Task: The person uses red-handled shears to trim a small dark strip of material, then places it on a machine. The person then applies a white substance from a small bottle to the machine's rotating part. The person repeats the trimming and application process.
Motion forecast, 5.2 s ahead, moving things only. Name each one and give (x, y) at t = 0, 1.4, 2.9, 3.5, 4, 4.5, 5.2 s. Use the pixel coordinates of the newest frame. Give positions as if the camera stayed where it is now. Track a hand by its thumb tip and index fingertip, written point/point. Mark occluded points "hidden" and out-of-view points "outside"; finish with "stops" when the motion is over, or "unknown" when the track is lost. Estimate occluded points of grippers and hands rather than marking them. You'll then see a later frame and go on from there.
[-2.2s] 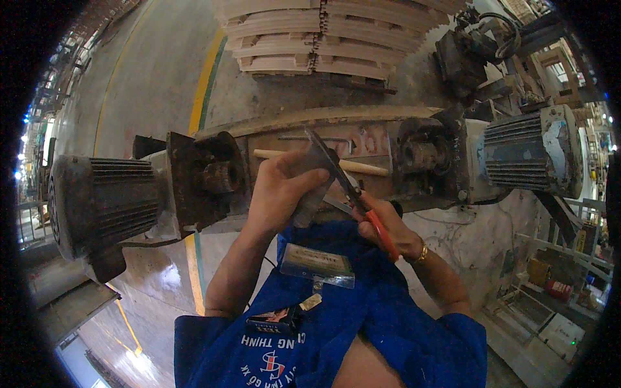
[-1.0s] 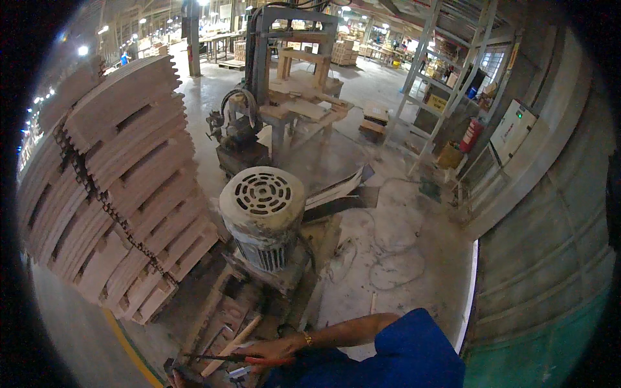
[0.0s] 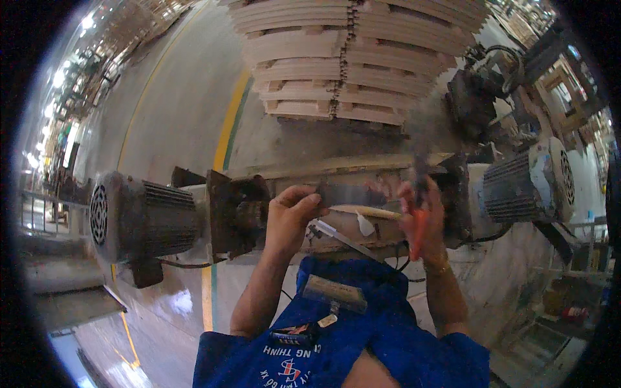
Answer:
red-handled shears: (419, 202) (374, 231) (374, 230) (372, 233) (374, 233) (372, 231) hidden
dark brown sandpaper sheet: (349, 195) (380, 183) (362, 175) (365, 183) (357, 184) hidden hidden
left hand: (324, 193)/(326, 189) (335, 202)/(338, 197) (331, 198)/(334, 197) (338, 208)/(342, 209) (339, 207)/(344, 210) (348, 213)/(352, 216) (277, 207)/(283, 203)
right hand: (406, 202)/(416, 169) (370, 263)/(365, 214) (367, 257)/(366, 222) (368, 259)/(362, 227) (369, 260)/(362, 230) (375, 255)/(358, 224) (305, 235)/(310, 226)

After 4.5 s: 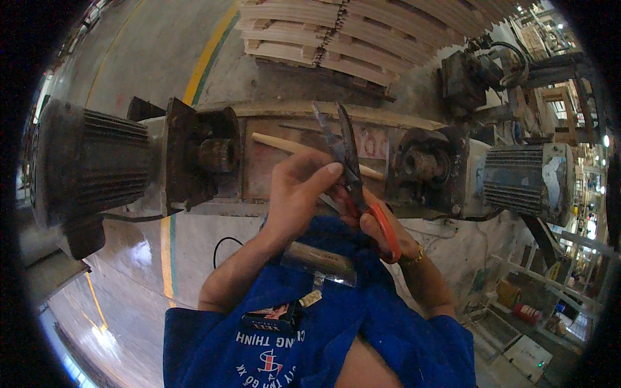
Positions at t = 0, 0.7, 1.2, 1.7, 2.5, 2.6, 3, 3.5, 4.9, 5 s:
red-handled shears: (357, 192) hidden hidden hidden (278, 180) stops
small dark sandpaper strip: (337, 155) hidden hidden hidden (403, 165) (406, 164) (410, 156) (403, 166) hidden hidden
left hand: (335, 167)/(338, 171) (245, 150)/(253, 146) (299, 167)/(307, 162) (334, 190)/(333, 189) (397, 169)/(394, 166) (399, 166)/(397, 163) (404, 169)/(403, 167) (406, 173)/(406, 164) (405, 199)/(405, 182) (404, 196)/(405, 177)
right hand: (362, 221)/(339, 182) (272, 186)/(278, 176) (315, 165)/(311, 162) (354, 196)/(358, 188) (411, 166)/(413, 158) (414, 164)/(412, 155) (424, 169)/(415, 152) (417, 217)/(413, 202) (401, 249)/(399, 241) (401, 248)/(399, 241)

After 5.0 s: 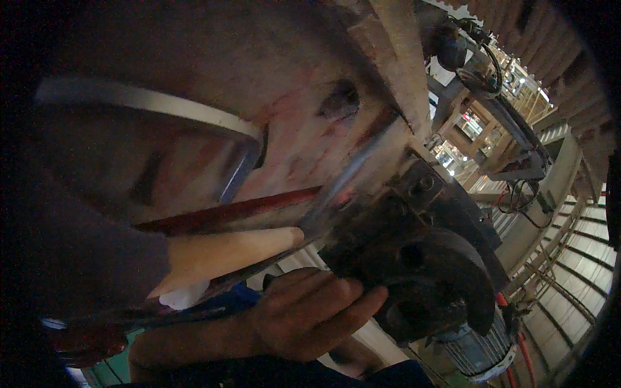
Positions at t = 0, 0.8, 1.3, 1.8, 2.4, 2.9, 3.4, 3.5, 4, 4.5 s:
red-handled shears: (78, 341) (78, 341) (78, 341) (78, 341) outside outside outside outside outside outside
left hand: (358, 332)/(372, 290) (379, 288)/(422, 273) (368, 241)/(406, 240) (365, 249)/(389, 249) unknown
right hand: (300, 332)/(296, 319) (277, 304)/(272, 292) (273, 317)/(272, 305) (264, 337)/(267, 324) unknown

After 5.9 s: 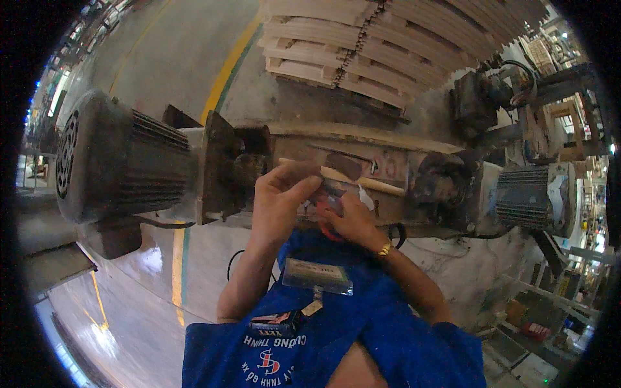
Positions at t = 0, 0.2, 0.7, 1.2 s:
red-handled shears: (325, 213) (310, 217) (310, 193) (310, 193)
small dark sandpaper strip: (336, 186) (335, 188) (401, 211) (426, 197)
left hand: (313, 180)/(313, 169) (320, 179)/(319, 173) (396, 218)/(400, 206) (418, 198)/(416, 192)
right hand: (325, 210)/(337, 186) (312, 211)/(316, 200) (404, 219)/(403, 214) (431, 205)/(434, 200)

